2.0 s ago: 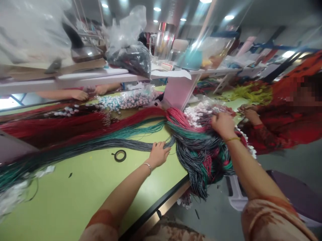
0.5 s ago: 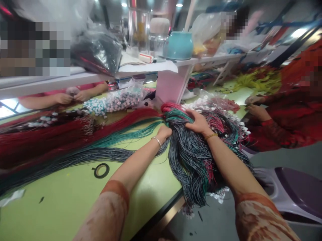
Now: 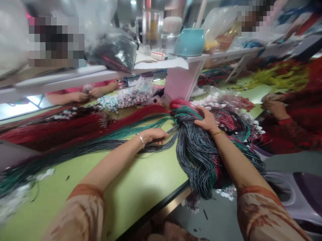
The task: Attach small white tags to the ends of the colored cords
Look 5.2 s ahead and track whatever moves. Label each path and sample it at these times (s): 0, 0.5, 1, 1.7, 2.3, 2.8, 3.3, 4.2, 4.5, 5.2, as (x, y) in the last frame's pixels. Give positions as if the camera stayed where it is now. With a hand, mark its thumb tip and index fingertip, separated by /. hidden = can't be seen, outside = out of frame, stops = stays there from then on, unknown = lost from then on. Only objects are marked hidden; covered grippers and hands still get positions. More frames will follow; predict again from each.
gray cord bundle: (108, 145) (125, 148) (101, 150) (101, 150) (85, 154) (104, 166) (120, 200) (139, 228) stops
green cord bundle: (113, 135) (113, 135) (113, 135) (113, 135) (113, 135) (113, 135) (113, 135) (122, 137) (124, 139) (113, 140)
large bunch of mixed tagged cords: (211, 147) (82, 215) stops
left hand: (166, 139)/(164, 141) (91, 153)/(93, 151) (54, 159)/(59, 147) (76, 162)/(71, 152) (70, 160)/(64, 151) outside/(19, 167) outside outside outside outside/(86, 224)
right hand: (195, 121)/(196, 108) (186, 127)/(188, 117) (80, 161)/(77, 141) (24, 163)/(42, 164) outside/(12, 153) outside/(6, 204) (156, 192)/(158, 188) (167, 124)/(164, 119) (167, 124)/(166, 123) (96, 147)/(97, 143)

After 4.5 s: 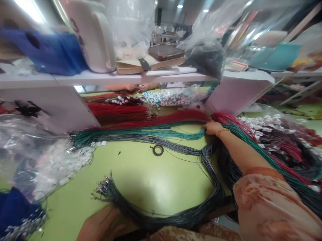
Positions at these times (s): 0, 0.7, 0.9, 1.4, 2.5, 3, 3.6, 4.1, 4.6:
green cord bundle: (161, 133) (156, 134) (149, 137) (139, 131) (141, 182) (145, 187) (121, 229) (139, 195) (158, 180)
left hand: (120, 227)/(125, 212) (132, 224)/(134, 195) (130, 179)/(128, 162) (119, 138)/(111, 129) (95, 158)/(90, 156) (88, 166)/(88, 167) (77, 239)/(62, 227) (104, 171)/(99, 177) (121, 177)/(115, 172)
right hand: (207, 131)/(205, 129) (144, 133)/(144, 130) (122, 134)/(124, 132) (102, 123)/(115, 120) (152, 177)/(159, 178) (117, 169)/(120, 164) (117, 127)/(118, 130) (105, 133)/(112, 125) (179, 183)/(184, 177)

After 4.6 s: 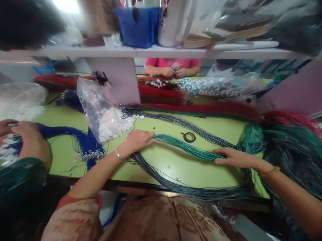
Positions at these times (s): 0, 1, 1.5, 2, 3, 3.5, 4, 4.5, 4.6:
green cord bundle: (194, 151) (189, 155) (191, 158) stops
pink-red cord bundle: (194, 109) (194, 109) (194, 109) (194, 109) (199, 107) (200, 106) (192, 111) (183, 116) (191, 104)
left hand: (159, 142)/(152, 138) (160, 157)/(159, 144) (157, 157)/(159, 144) (157, 158)/(160, 142) (158, 158)/(159, 144) stops
right hand: (211, 163)/(214, 162) (217, 144)/(222, 148) (257, 111)/(258, 107) (249, 115)/(250, 114) (273, 115)/(274, 115) (274, 114)/(277, 113) unknown

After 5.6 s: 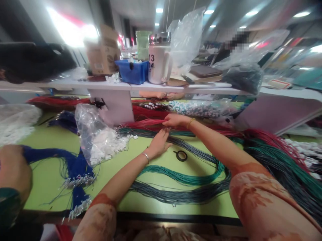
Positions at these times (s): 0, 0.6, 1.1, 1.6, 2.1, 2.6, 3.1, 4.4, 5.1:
pink-red cord bundle: (174, 124) (181, 119) (190, 114) (209, 94) (191, 130) (181, 162) (181, 156) (183, 159) (185, 159)
left hand: (172, 144)/(169, 131) (161, 136)/(156, 127) (153, 133)/(152, 128) unknown
right hand: (162, 124)/(167, 126) (178, 113)/(186, 116) (187, 106)/(196, 111) (212, 98)/(218, 108) (203, 142)/(204, 146) (187, 168)/(190, 168) (184, 161)/(183, 155) (151, 155)/(153, 153) (152, 158)/(153, 157)

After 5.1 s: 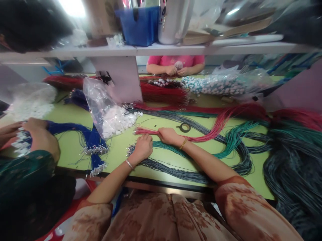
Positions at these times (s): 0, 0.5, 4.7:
pink-red cord bundle: (194, 139) (193, 134) (205, 151)
left hand: (152, 141)/(153, 142) (158, 142)/(155, 133) (252, 123)/(250, 132)
right hand: (159, 135)/(161, 134) (159, 127)/(163, 128) (271, 114)/(280, 116)

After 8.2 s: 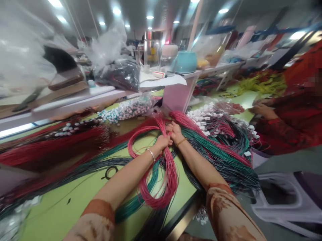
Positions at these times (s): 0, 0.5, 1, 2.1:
pink-red cord bundle: (158, 164) (119, 179) (83, 226) hidden
left hand: (172, 135)/(172, 139) (143, 154)/(135, 164) (112, 184)/(106, 197) unknown

